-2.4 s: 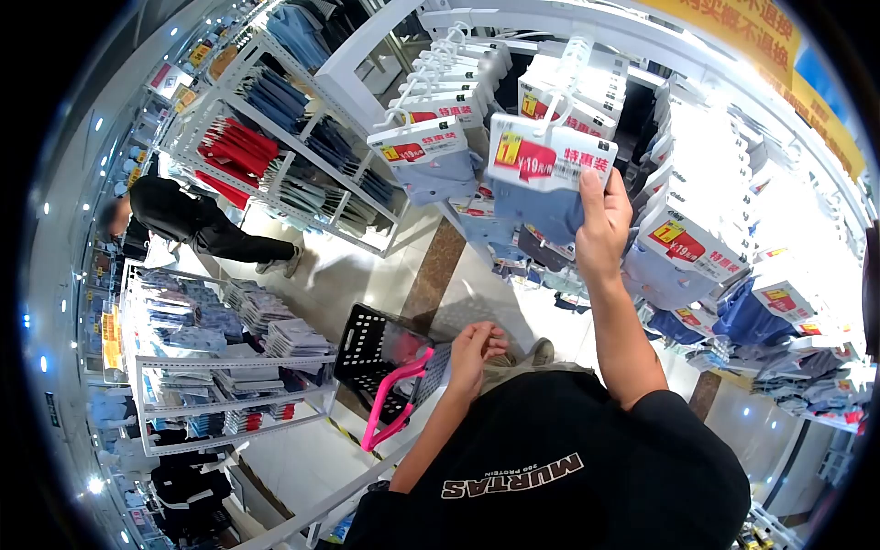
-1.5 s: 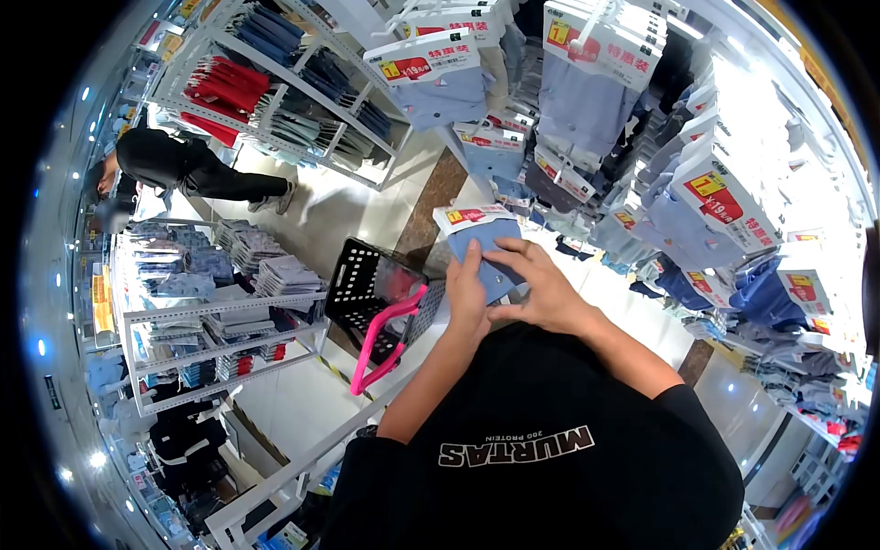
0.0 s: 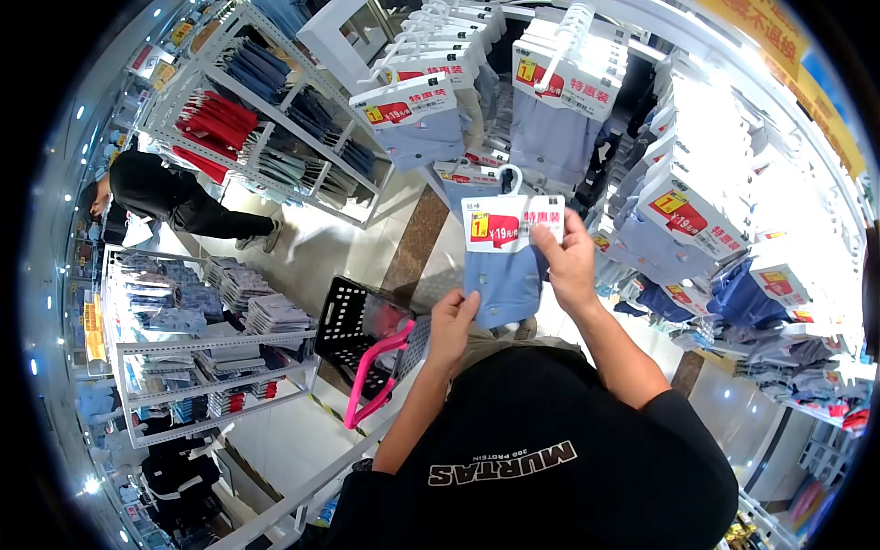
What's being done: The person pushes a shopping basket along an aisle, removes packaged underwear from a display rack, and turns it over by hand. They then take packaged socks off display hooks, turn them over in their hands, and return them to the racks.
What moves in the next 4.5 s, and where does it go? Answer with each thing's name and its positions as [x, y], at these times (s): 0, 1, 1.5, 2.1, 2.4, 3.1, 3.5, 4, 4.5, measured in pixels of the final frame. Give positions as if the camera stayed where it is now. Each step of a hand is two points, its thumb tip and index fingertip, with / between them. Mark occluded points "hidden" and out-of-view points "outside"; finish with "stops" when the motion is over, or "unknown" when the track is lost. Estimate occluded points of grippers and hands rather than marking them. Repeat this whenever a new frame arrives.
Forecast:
blue packaged underwear: [506, 258] [546, 140] [545, 137] hidden hidden hidden hidden hidden hidden
black shopping basket with pink handle: [366, 340] [366, 340] [342, 342] [337, 355] [341, 358] [341, 361] [356, 359] stops
dark socks in blue packet: hidden hidden hidden hidden [337, 511] [337, 511] [337, 511] [354, 513] [356, 517]
left hand: [470, 292]/[480, 289] [388, 327]/[385, 326] [358, 357]/[356, 367] [356, 368]/[346, 364] [351, 367]/[340, 364] [496, 442]/[501, 442] [486, 415]/[494, 412] [502, 430]/[506, 425] [405, 494]/[405, 487]
right hand: [535, 227]/[538, 210] [540, 165]/[565, 149] [455, 291]/[451, 277] [364, 368]/[345, 353] [352, 376]/[334, 367] [332, 427]/[323, 428] [337, 467]/[324, 467] [346, 504]/[337, 501] [338, 498]/[337, 500]

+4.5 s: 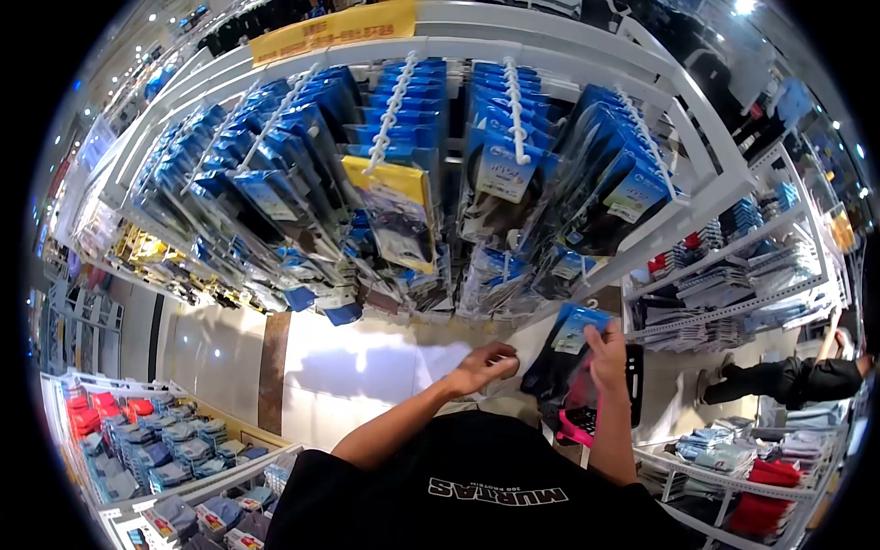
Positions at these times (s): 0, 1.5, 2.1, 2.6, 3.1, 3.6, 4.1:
dark socks in blue packet: [565, 351] [562, 342] [580, 290] [563, 282] stops
black socks in blue packet with green label: [622, 209] [622, 209] [622, 209] [622, 209] [610, 217] [634, 267] [540, 356]
left hand: [513, 362]/[513, 353] [534, 388]/[531, 351] [519, 390]/[514, 376] [508, 389]/[505, 377] [511, 384]/[508, 373] [520, 378]/[519, 368] [507, 356]/[512, 334]
right hand: [587, 327]/[588, 320] [547, 340]/[576, 315] [550, 306]/[601, 281] [586, 291]/[626, 274] [614, 245]/[621, 243] [647, 299]/[652, 295] [543, 335]/[516, 340]

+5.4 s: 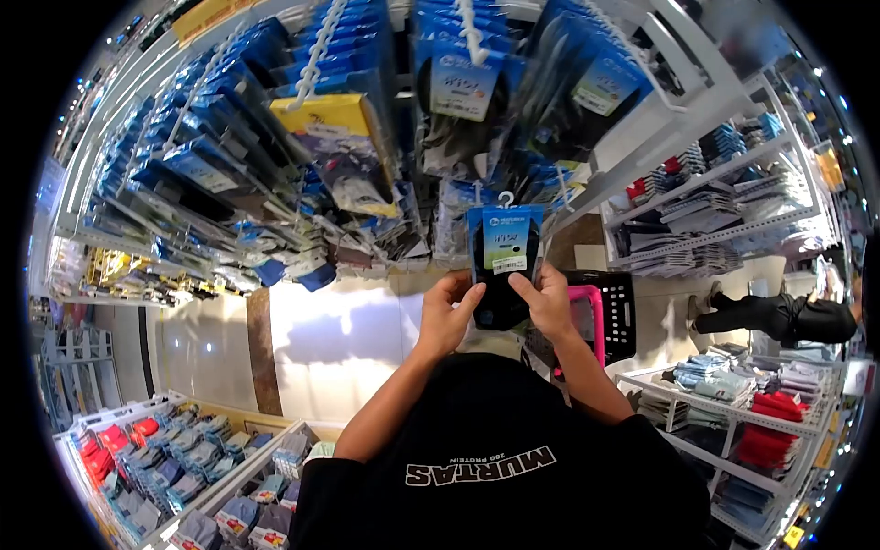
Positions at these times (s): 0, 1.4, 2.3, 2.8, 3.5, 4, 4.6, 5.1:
black socks in blue packet with green label: [503, 265] [599, 122] stops
gray socks in blue packet: [461, 213] [490, 257] [471, 307] [446, 298] [442, 281] [494, 268] [478, 221] [457, 236]
left hand: [481, 287]/[474, 277] [473, 255]/[468, 265] [445, 292]/[450, 289] [422, 272]/[427, 270] [445, 286]/[448, 284] [463, 296]/[448, 276] [456, 309]/[453, 301] [453, 308]/[451, 300]
right hand: [515, 274]/[514, 259] [544, 254]/[556, 237] [466, 293]/[450, 302] [475, 306]/[460, 307] [469, 308]/[473, 277] [506, 250]/[507, 246] [494, 224]/[508, 203] [490, 141]/[505, 121]

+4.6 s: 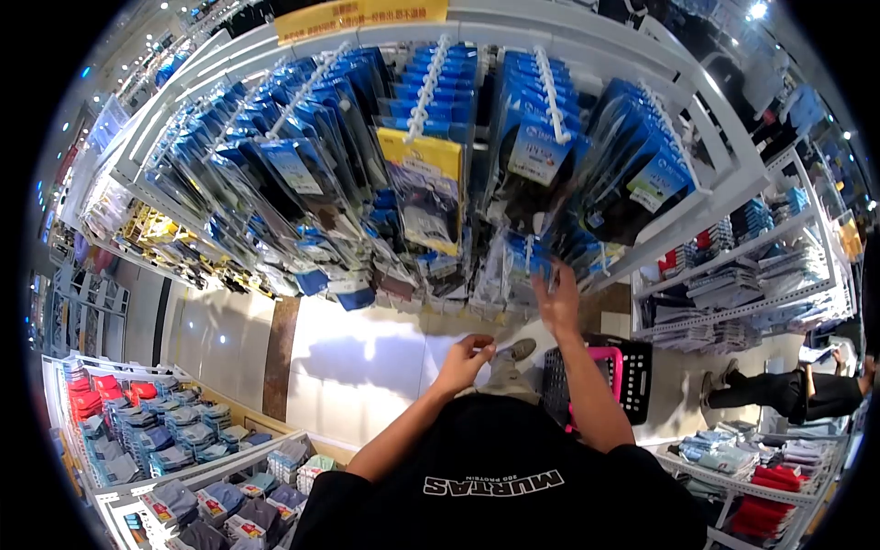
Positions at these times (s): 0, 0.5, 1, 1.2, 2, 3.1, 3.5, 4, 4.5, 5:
black socks in blue packet with pale label: [531, 172] [531, 172] [554, 198] [561, 237] [493, 333] [487, 319] [527, 285] [545, 171] [527, 161] [527, 161]
black socks in blue packet with green label: hidden hidden hidden hidden hidden hidden hidden [439, 275] [429, 281] [438, 301]
left hand: [492, 349]/[489, 342] [490, 347]/[488, 341] [485, 344]/[485, 338] [490, 333]/[493, 329] [483, 316]/[474, 314] [486, 325]/[494, 321] [480, 328]/[478, 317] [453, 333]/[454, 328] [435, 280]/[421, 267] [432, 292]/[431, 295]
right hand: [538, 277]/[553, 261] [552, 204]/[565, 188] [577, 221]/[581, 213] [583, 253]/[586, 243] [514, 331]/[501, 328] [518, 338]/[526, 316] [536, 292]/[540, 276] [550, 183]/[564, 178] [550, 273]/[563, 254] [440, 288]/[439, 262]

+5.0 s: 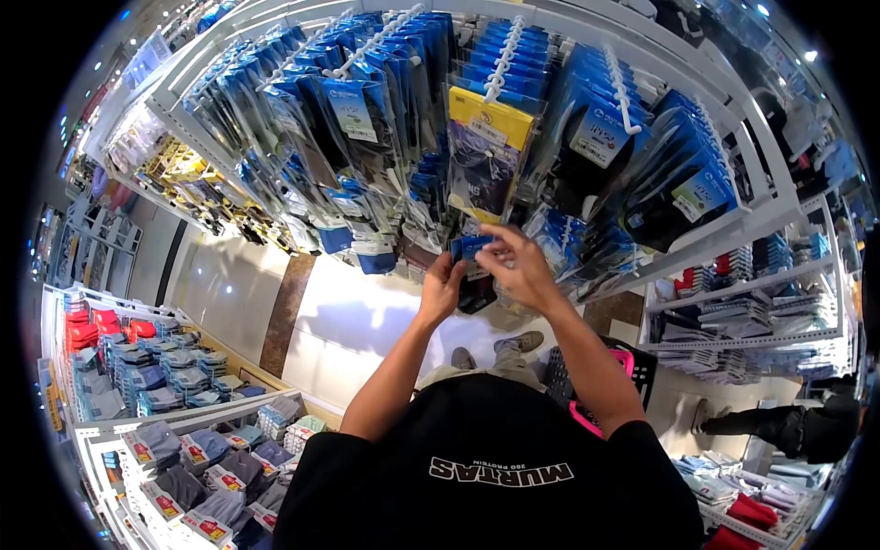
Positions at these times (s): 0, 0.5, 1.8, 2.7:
black socks in blue packet with green label: [473, 271] [490, 300] [504, 272] [490, 253]
left hand: [466, 262]/[463, 265] [475, 284]/[476, 291] [453, 322]/[464, 322] [500, 375]/[497, 375]
right hand: [480, 256]/[482, 231] [512, 275]/[519, 254] [513, 259]/[518, 262] [517, 257]/[525, 235]

